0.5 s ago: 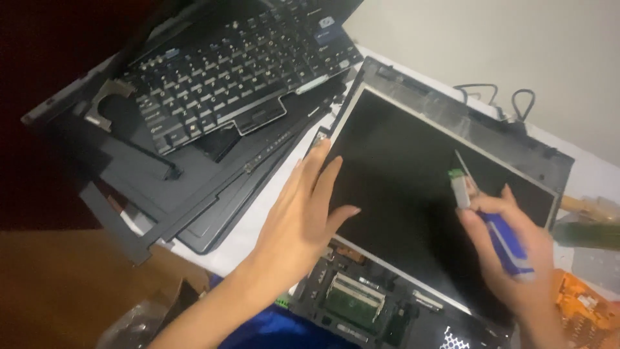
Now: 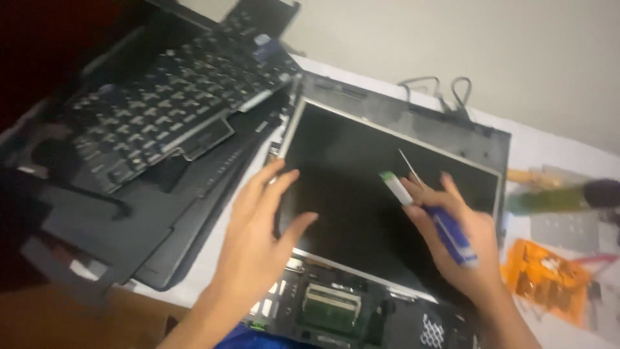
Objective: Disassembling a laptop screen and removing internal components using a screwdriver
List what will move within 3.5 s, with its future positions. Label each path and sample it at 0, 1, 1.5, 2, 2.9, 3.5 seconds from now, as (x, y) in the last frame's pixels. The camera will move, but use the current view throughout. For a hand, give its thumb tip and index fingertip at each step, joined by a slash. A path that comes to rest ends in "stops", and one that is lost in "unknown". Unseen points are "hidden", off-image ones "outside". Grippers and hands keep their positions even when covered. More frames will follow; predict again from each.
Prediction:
blue-handled screwdriver: (440, 217) (498, 250) (525, 279) outside (541, 272) (607, 283)
narrow green and white circuit board: (397, 189) (371, 220) (356, 235) (351, 225) stops
left hand: (310, 214)/(297, 173) (395, 225)/(412, 212) (342, 245)/(349, 236) (342, 231)/(351, 210) (358, 224)/(361, 215) (340, 189)/(344, 185)
right hand: (413, 208)/(412, 200) (505, 258)/(448, 221) (505, 280)/(477, 252) outside (542, 288)/(534, 267) (570, 267)/(566, 270)

